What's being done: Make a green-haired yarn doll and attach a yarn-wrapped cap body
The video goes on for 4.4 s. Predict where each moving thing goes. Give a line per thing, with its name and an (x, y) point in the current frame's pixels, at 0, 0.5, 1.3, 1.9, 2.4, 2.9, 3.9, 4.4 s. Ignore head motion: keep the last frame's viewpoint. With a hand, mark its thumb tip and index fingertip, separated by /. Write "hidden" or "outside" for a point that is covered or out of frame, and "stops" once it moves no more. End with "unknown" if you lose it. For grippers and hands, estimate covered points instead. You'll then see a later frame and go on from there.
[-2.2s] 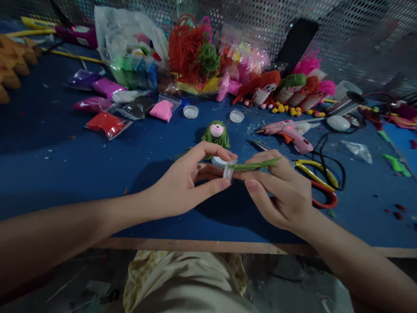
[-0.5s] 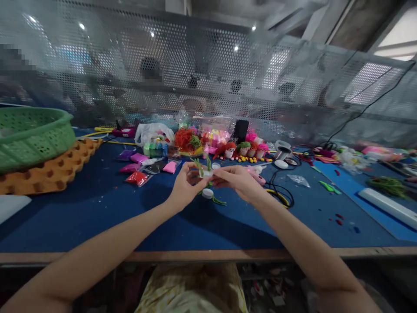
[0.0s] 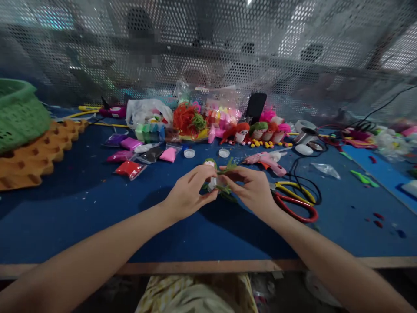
left hand: (213, 187)/(219, 179) (218, 192)/(224, 181) (215, 193)/(220, 182) (222, 185)/(211, 173) (224, 189)/(214, 179) (225, 191)/(218, 182) (220, 191)/(226, 172) (220, 189)/(225, 169)
right hand: (219, 178)/(218, 172) (229, 178)/(219, 178) (225, 171)/(223, 174) (230, 164)/(231, 157) (227, 171)/(225, 173) (229, 165)/(229, 167) (227, 177)/(227, 178) (293, 196)/(289, 198)

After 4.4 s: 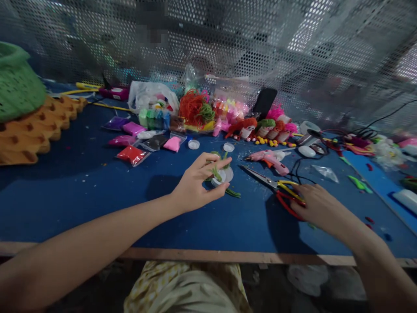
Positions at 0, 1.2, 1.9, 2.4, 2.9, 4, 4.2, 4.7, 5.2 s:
scissors with red and yellow handles: (274, 185) (277, 191) (281, 194) (282, 195) (288, 196) stops
left hand: (225, 182)/(233, 163) (227, 190)/(222, 149) (229, 191)/(227, 151) (232, 199)/(233, 156) (229, 195)/(229, 156) (224, 197)/(221, 170) (227, 187)/(225, 173) (227, 192)/(231, 175) (228, 189)/(230, 174)
right hand: (293, 195)/(289, 197) (269, 205)/(299, 191) (270, 208)/(300, 198) (271, 208)/(301, 200) (276, 200)/(304, 202) (234, 187)/(225, 184) (232, 186)/(226, 182) (231, 185)/(226, 182) (233, 186)/(229, 187)

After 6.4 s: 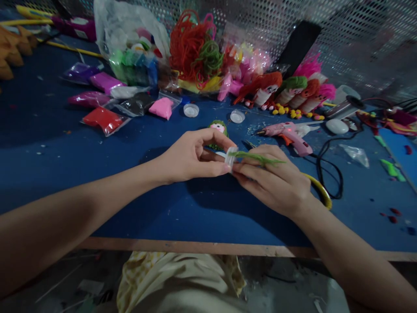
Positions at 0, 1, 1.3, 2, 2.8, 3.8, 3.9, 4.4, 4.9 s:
white bottle cap with green yarn strands: (231, 159) (233, 162) (234, 162) (235, 162) (233, 154) (233, 146) (231, 140) (236, 158) (242, 163)
left hand: (232, 173)/(232, 153) (236, 178)/(236, 153) (236, 177)/(236, 154) (235, 181)/(237, 153) (236, 168)/(234, 147) (240, 160)/(233, 141) (236, 153)/(233, 133) (237, 175)/(237, 132) (243, 154)/(235, 158)
right hand: (238, 173)/(230, 171) (239, 168)/(234, 169) (240, 169)/(231, 171) (240, 170)/(237, 168) (243, 167)/(236, 166) (238, 168)/(238, 166) (237, 178)/(239, 181) (233, 172)/(233, 146) (236, 172)/(240, 154)

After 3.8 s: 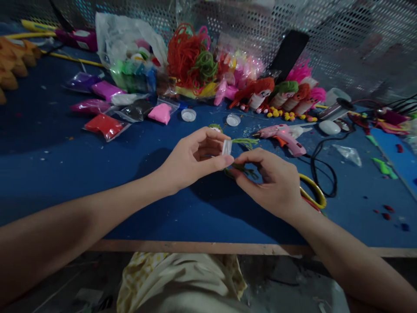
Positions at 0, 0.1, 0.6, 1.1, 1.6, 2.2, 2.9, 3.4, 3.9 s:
white bottle cap with green yarn strands: (227, 149) (224, 143) (230, 160) (235, 164) (232, 167) (236, 167) (174, 124) (172, 127) (172, 127)
plain white bottle cap: (233, 120) (233, 120) (233, 120) (233, 120) (233, 120) (233, 120) (230, 114) (225, 130) (210, 130)
pink hot glue gun: (280, 135) (280, 135) (280, 135) (280, 135) (280, 135) (280, 135) (280, 135) (280, 135) (270, 131)
left hand: (235, 162)/(228, 144) (230, 155)/(228, 136) (232, 176)/(232, 135) (238, 156)/(230, 160) (244, 165)/(233, 172) (242, 167)/(229, 171) (179, 126)/(183, 117) (214, 118)/(226, 117) (212, 129)/(207, 116)
right hand: (234, 169)/(234, 167) (233, 178)/(234, 181) (229, 173)/(228, 148) (232, 173)/(235, 156) (231, 175)/(231, 159) (231, 179)/(237, 158) (220, 115)/(220, 106) (223, 147)/(234, 117) (267, 132)/(271, 131)

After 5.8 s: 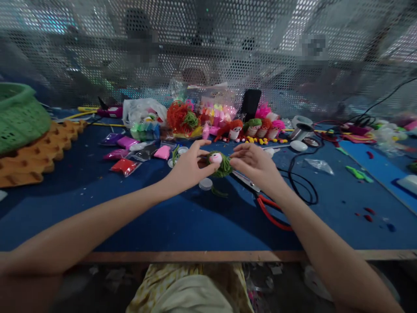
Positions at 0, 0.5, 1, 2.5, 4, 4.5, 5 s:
green-haired yarn doll: (217, 161) (215, 168) (213, 174) (201, 181) (205, 184) stops
pink hot glue gun: (265, 154) (265, 154) (265, 154) (264, 140) (258, 161) stops
left hand: (219, 166)/(212, 145) (215, 174)/(215, 153) (215, 186)/(218, 167) (204, 190)/(207, 176) (209, 194)/(209, 174) stops
right hand: (230, 158)/(234, 150) (225, 167)/(220, 158) (226, 170)/(217, 170) (263, 151)/(273, 141) (249, 170)/(252, 164) (252, 167)/(255, 165) (240, 171)/(252, 157)

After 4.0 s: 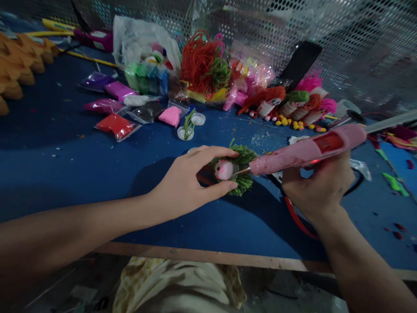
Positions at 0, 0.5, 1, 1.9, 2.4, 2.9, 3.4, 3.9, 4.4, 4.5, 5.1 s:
left hand: (234, 185)/(236, 157) (236, 186)/(234, 156) (239, 187)/(234, 154) (240, 188)/(232, 156) (241, 186)/(230, 155) (241, 185)/(229, 154) (240, 189)/(231, 155) (242, 189)/(231, 156) (241, 186)/(227, 154) stops
right hand: (287, 160)/(297, 154) (294, 157)/(303, 157) (275, 159)/(299, 144) (294, 156)/(300, 158) (283, 160)/(293, 148) (296, 157)/(300, 158) (282, 156)/(297, 154) (296, 158)/(301, 162) (286, 157)/(298, 154) (290, 158)/(298, 155) (294, 159)/(297, 143)

